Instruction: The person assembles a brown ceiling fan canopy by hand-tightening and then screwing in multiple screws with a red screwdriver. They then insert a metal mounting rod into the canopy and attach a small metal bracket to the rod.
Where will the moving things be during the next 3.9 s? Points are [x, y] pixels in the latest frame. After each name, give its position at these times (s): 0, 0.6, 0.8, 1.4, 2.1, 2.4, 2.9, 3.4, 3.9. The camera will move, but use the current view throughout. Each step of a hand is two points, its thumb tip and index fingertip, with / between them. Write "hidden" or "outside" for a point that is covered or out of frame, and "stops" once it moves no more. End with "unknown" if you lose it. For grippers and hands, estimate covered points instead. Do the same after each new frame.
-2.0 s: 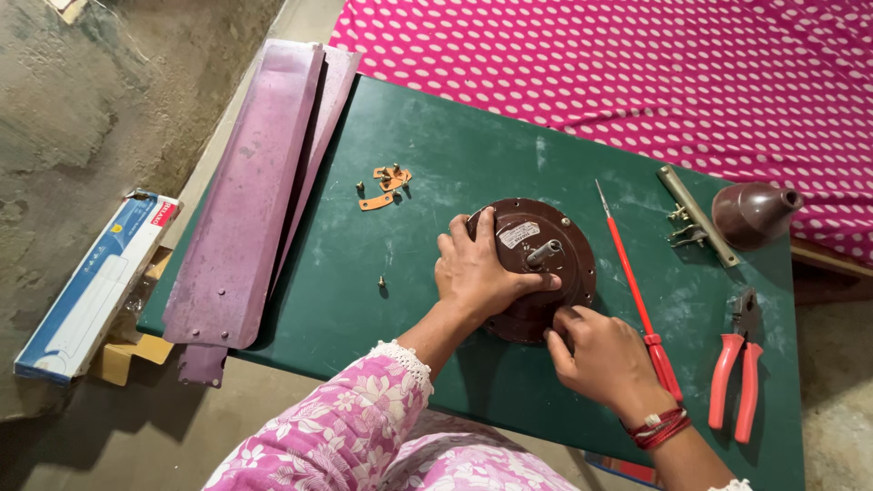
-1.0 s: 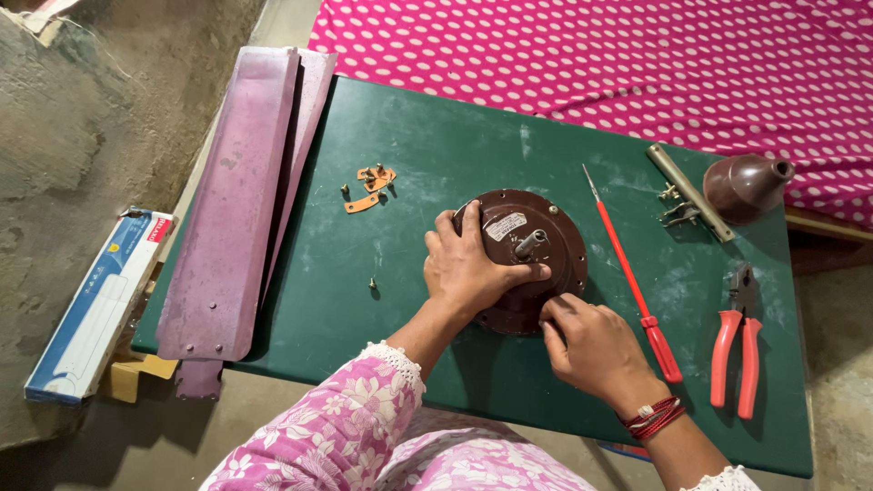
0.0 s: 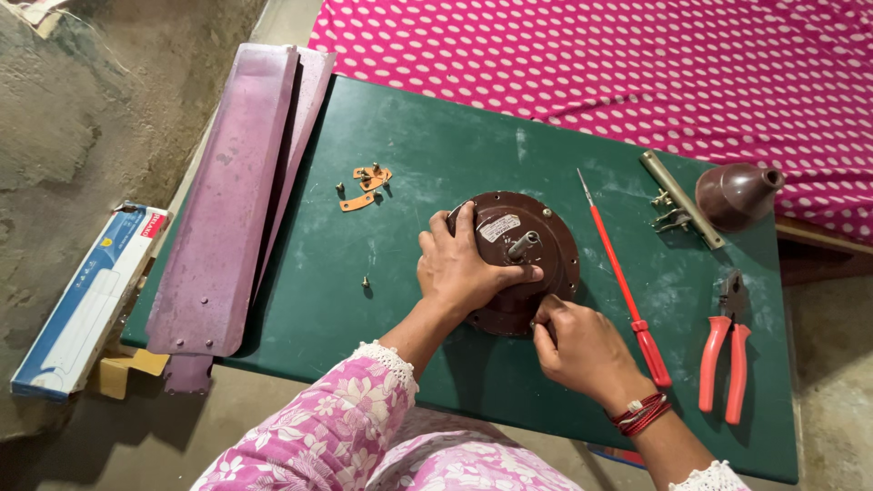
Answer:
small metal screw: [533, 325] hidden hidden hidden hidden [538, 328] [552, 315] [566, 303] [581, 289]
left hand: [539, 282]/[464, 201] [539, 283]/[464, 201] [539, 282]/[466, 202] [539, 281]/[465, 200] [541, 283]/[466, 202] [540, 283]/[466, 203] [539, 283]/[466, 203] [538, 282]/[466, 202] [527, 281]/[450, 213]
right hand: [539, 328]/[544, 322] [537, 324]/[545, 327] [534, 319]/[546, 337] [535, 325]/[548, 336] [535, 324]/[546, 330] [540, 328]/[542, 323] [536, 323]/[544, 326] [533, 319]/[546, 322] [573, 298]/[578, 284]

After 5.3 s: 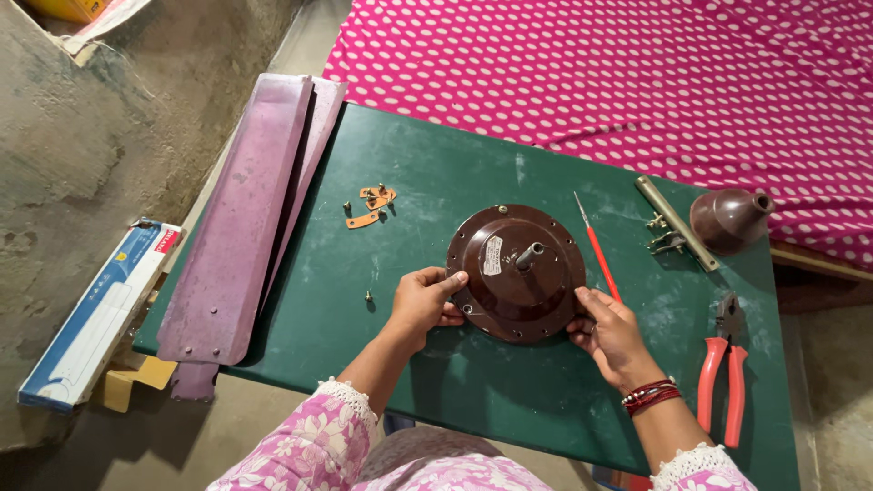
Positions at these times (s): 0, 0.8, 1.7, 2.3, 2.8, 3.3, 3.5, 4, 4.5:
small metal screw: [368, 296] [368, 296] [368, 296] [366, 299] [420, 296] [486, 292] [537, 305] [572, 273] [578, 294]
left hand: [463, 273]/[466, 283] [469, 284]/[456, 295] [467, 302]/[456, 300] [385, 307]/[376, 294] [417, 279]/[409, 279] [469, 272]/[472, 278] [457, 242]/[427, 224] [482, 277]/[477, 277] [501, 296]/[498, 294]
right hand: [583, 292]/[575, 299] [603, 283]/[572, 299] [582, 295]/[565, 306] [590, 321]/[591, 334] [474, 319]/[476, 303] [494, 295]/[494, 287] [541, 302]/[541, 298] [570, 270]/[574, 269] [586, 293]/[580, 285]

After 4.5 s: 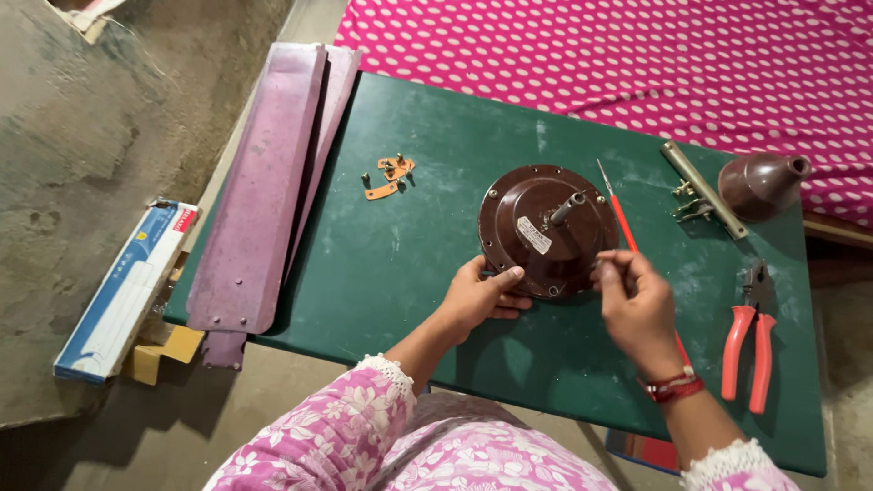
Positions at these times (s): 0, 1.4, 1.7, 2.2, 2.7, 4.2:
right hand: [605, 263]/[599, 256] [553, 292]/[562, 286] [559, 296]/[559, 288] [556, 294]/[564, 282] [555, 292]/[561, 288] [554, 288]/[561, 289]

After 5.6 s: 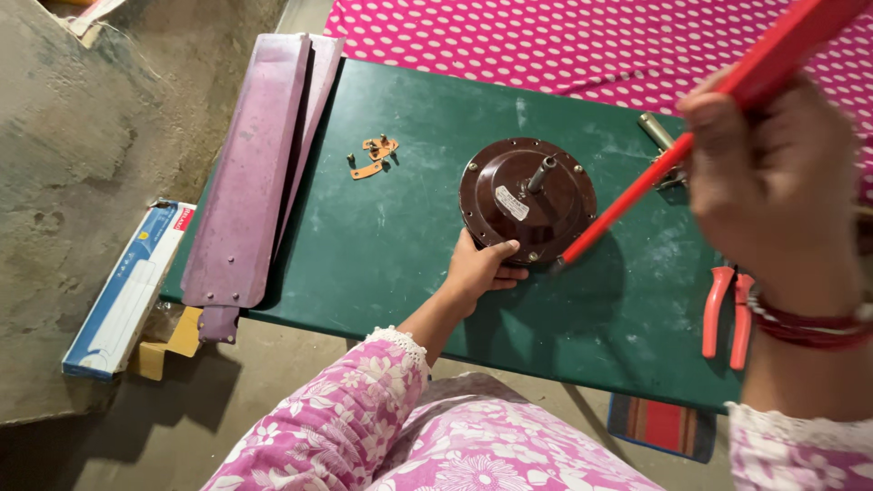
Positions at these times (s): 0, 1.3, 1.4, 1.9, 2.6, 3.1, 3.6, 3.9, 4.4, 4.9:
long red screwdriver: [696, 136] [671, 136] [670, 136] [672, 143] [669, 136] [648, 141] [665, 132] [658, 129] [655, 134] [647, 135]
right hand: [696, 101]/[696, 113] [586, 194]/[587, 194] [587, 193]/[590, 194] [580, 211]/[585, 202] [587, 222]/[581, 209] [562, 221]/[578, 214] [581, 220]/[573, 214] [567, 218]/[575, 212] [572, 231]/[564, 218] [551, 228]/[568, 226]

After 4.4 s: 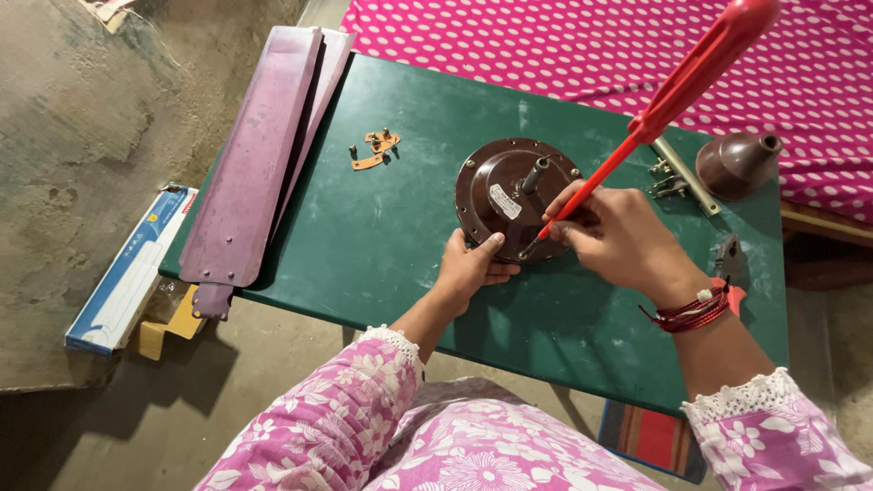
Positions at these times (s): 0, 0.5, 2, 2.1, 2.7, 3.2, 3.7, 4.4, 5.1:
long red screwdriver: [641, 131] [634, 132] [641, 130] [636, 126] [603, 128] [615, 173] [696, 163] [666, 167] [625, 190]
left hand: [499, 234]/[490, 234] [498, 234]/[487, 234] [503, 235]/[491, 237] [503, 237]/[491, 238] [502, 237]/[490, 238] [501, 239]/[489, 240] [502, 239]/[490, 240] [499, 244]/[480, 246] [493, 240]/[472, 235]
right hand: [559, 226]/[553, 213] [539, 223]/[557, 222] [538, 230]/[539, 227] [545, 235]/[537, 221] [529, 235]/[533, 227] [552, 241]/[554, 223] [609, 198]/[618, 157] [701, 176]/[685, 152] [679, 180]/[665, 166]

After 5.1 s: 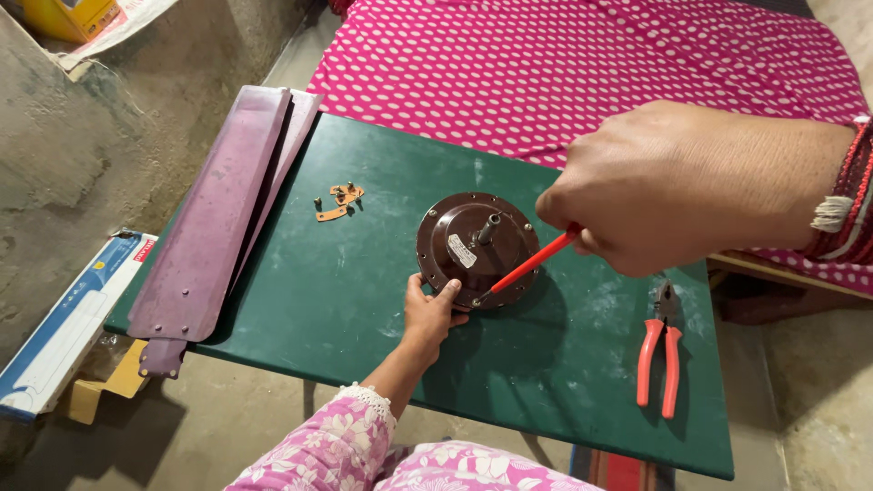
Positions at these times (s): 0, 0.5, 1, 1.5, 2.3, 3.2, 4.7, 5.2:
long red screwdriver: [562, 241] [559, 245] [568, 232] [571, 227] [579, 233] [586, 235] [568, 240] [570, 242]
left hand: [457, 280]/[437, 275] [456, 280]/[437, 277] [469, 288]/[430, 276] [484, 273]/[486, 221] [484, 293]/[487, 228] stops
right hand: [604, 234]/[594, 222] [599, 236]/[582, 228] [609, 221]/[610, 219] [604, 226]/[602, 224] [620, 224]/[611, 228] [634, 232]/[628, 241] [615, 241]/[610, 239] [608, 233]/[613, 238]

